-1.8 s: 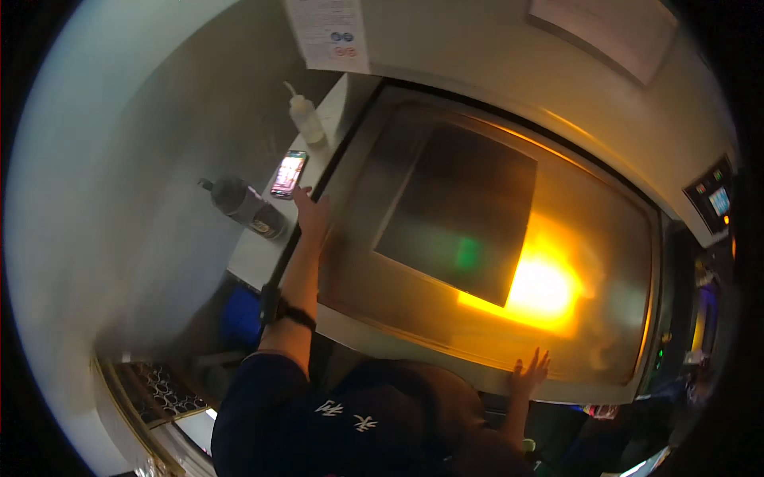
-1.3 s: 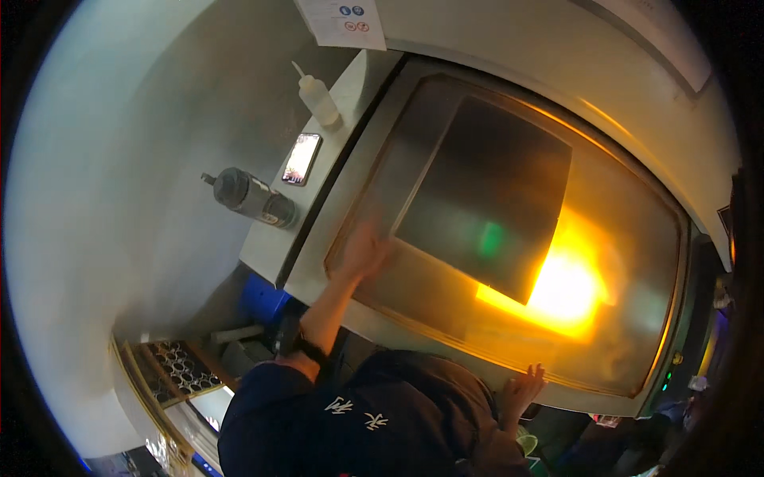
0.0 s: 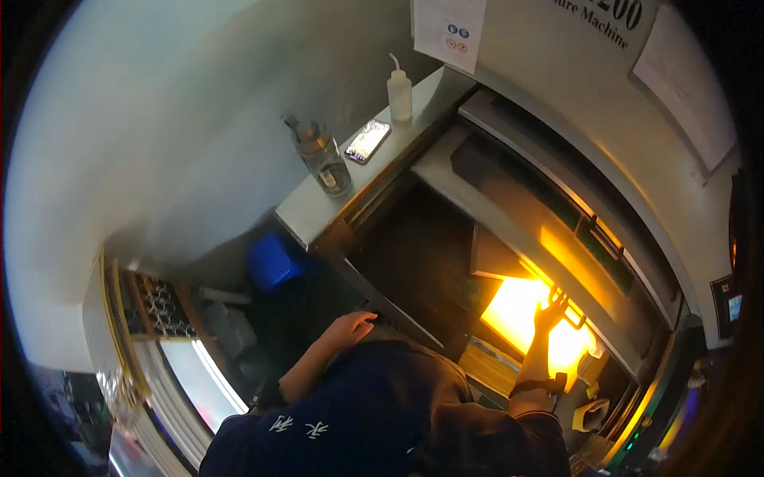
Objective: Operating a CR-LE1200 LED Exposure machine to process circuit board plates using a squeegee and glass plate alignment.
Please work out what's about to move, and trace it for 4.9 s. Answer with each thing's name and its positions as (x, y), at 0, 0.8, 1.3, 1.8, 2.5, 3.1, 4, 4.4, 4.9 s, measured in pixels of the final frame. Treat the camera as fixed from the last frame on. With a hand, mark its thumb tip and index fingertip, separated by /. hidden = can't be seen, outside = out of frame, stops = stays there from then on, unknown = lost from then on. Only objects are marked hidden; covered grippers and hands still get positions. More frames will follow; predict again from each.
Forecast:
green circuit board panel: hidden (532, 272) (509, 293) (496, 304) (505, 311) (408, 309) (289, 463) (245, 442) (237, 428)
exposure drawer with clear hinged lid: (549, 238) (526, 282) (594, 309) (617, 279) (537, 216) stops
left hand: (370, 327)/(373, 316) (410, 348)/(429, 322) (425, 213)/(490, 192) (438, 184)/(551, 162) (432, 243)/(409, 214) (407, 254)/(401, 237) outside outside outside
right hand: (538, 302)/(559, 291) (503, 415)/(522, 417) (560, 373)/(578, 378) (560, 386)/(568, 387) (578, 386)/(577, 379) (500, 324)/(501, 325) (246, 432)/(247, 427) (237, 438)/(239, 432) (262, 432)/(261, 413)

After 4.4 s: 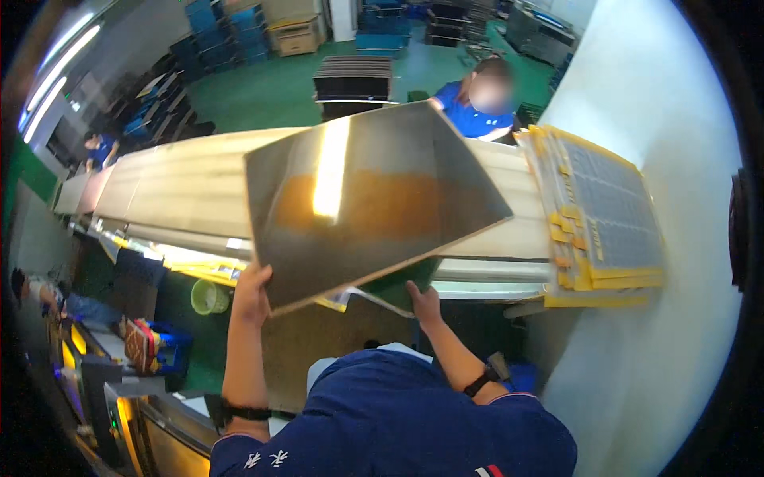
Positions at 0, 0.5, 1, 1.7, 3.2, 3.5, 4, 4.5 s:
green circuit board panel: (398, 284) (416, 309) hidden hidden hidden hidden hidden hidden
dark circuit board panel: (364, 200) (298, 280) (232, 459) outside outside stops
left hand: (270, 270)/(276, 252) (191, 338)/(199, 327) outside/(288, 474) outside outside outside outside outside
right hand: (409, 285)/(412, 285) (392, 340)/(407, 358) (316, 363)/(334, 355) (266, 471)/(266, 466) (260, 413)/(252, 412) (264, 425)/(253, 425) (239, 432)/(237, 431) (249, 414)/(244, 414)

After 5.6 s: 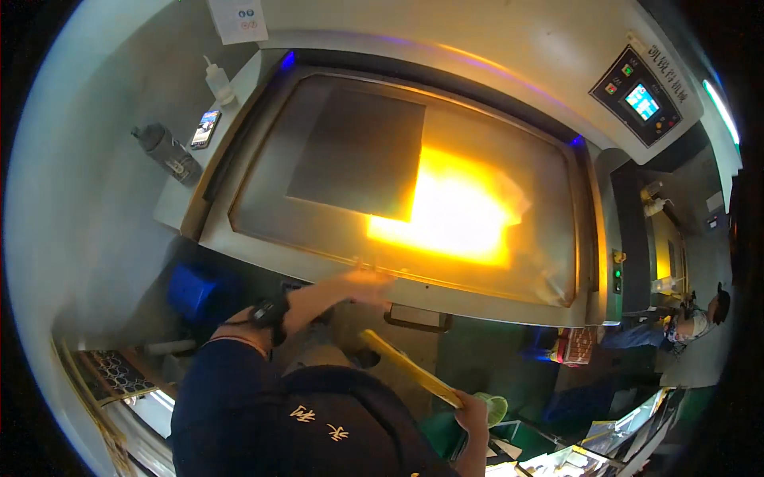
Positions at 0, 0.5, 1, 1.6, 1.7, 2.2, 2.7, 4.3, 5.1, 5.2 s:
yellow squeegee: (412, 370) (352, 267) (360, 137) (362, 110) (358, 124) (336, 261) (377, 246) (384, 272) (412, 284) (416, 286)
left hand: (386, 311)/(395, 278) (302, 269)/(317, 245) (312, 133)/(332, 124) (320, 106)/(336, 95) (316, 120)/(334, 107) (277, 257)/(303, 235) (329, 245)/(351, 220) (331, 274)/(350, 255) unknown
right hand: (459, 408)/(454, 393) (405, 285)/(393, 264) (398, 159)/(392, 131) (404, 123)/(392, 105) (401, 138)/(391, 120) (378, 279)/(371, 254) (427, 261)/(417, 234) (428, 293)/(421, 266) (593, 282)/(617, 277) (593, 282)/(615, 278)

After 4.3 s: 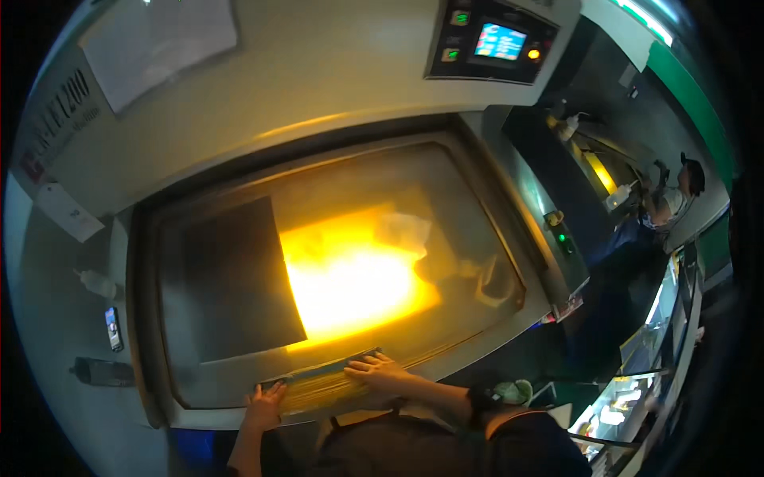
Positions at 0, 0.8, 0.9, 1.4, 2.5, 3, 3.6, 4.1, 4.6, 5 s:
dark circuit board panel: hidden hidden hidden hidden hidden hidden (179, 257) (179, 257) (190, 308) (202, 347)
yellow squeegee: (322, 384) (356, 376) (360, 375) (328, 388) (320, 359) (333, 360) (335, 352) (335, 352) hidden hidden
exposure drawer with clear hinged lid: hidden hidden hidden hidden hidden (259, 185) (252, 244) (235, 301) (159, 375) (104, 377)
exposure drawer with clear hinged lid: (340, 274) (340, 274) (340, 274) (325, 277) (286, 279) (284, 256) hidden hidden hidden hidden
right hand: (369, 385)/(348, 368) (540, 260)/(564, 238) (540, 259)/(563, 239) (398, 372)/(403, 351) (367, 354)/(354, 334) (382, 339)/(364, 334) (314, 308)/(316, 286) (348, 375)/(368, 363) (361, 439)/(390, 431) (339, 407)/(348, 389)

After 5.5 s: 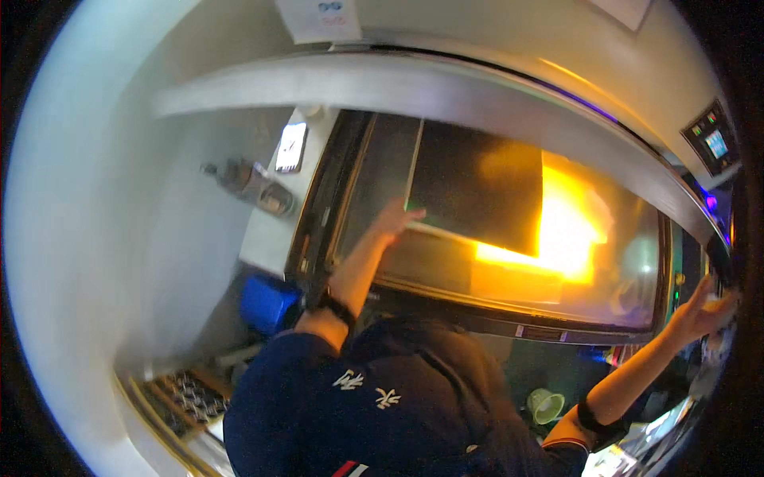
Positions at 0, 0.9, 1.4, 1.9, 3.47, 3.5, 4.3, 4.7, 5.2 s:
dark circuit board panel: (475, 191) outside outside hidden hidden hidden hidden hidden hidden
green circuit board panel: hidden outside outside outside (469, 171) (472, 170) stops
exposure drawer with clear hinged lid: (489, 101) hidden hidden hidden hidden hidden (499, 205) (503, 202) (505, 197)
left hand: (422, 212)/(408, 203) (444, 390)/(463, 392) outside outside (448, 260)/(455, 233) (450, 258)/(457, 231) (478, 370)/(503, 358) (462, 257)/(461, 226) (464, 260)/(466, 228)

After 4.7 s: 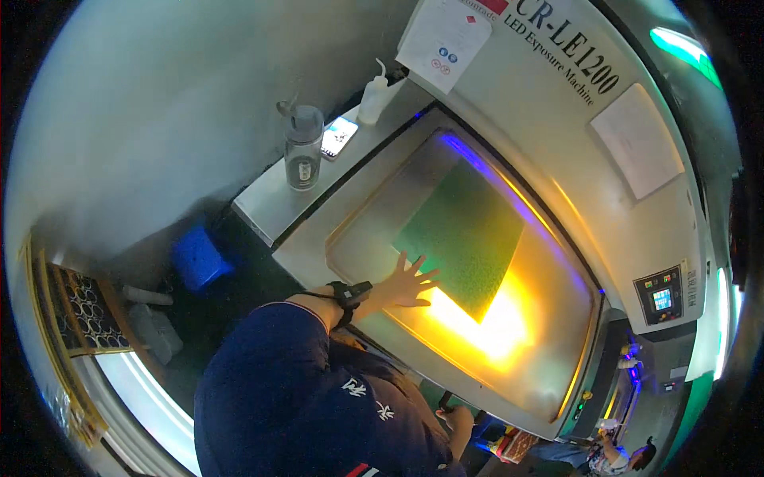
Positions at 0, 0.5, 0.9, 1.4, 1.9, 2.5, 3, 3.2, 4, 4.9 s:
yellow squeegee: hidden hidden hidden hidden (430, 397) outside (459, 379) (414, 339) (490, 177) (425, 321)
left hand: (430, 304)/(439, 278) (430, 307)/(442, 281) (433, 332)/(443, 287) (426, 338)/(437, 286) (430, 337)/(444, 287) (434, 338)/(446, 289) (408, 368)/(441, 338) (365, 309)/(387, 296) (449, 156)/(465, 153) (375, 295)/(399, 281)
right hand: (437, 409)/(450, 409) (433, 413)/(443, 415) (436, 417)/(440, 417) (441, 387)/(446, 384) (434, 402)/(440, 397) outside (493, 408)/(494, 391) (450, 374)/(450, 354) (507, 224)/(501, 202) (451, 360)/(456, 335)

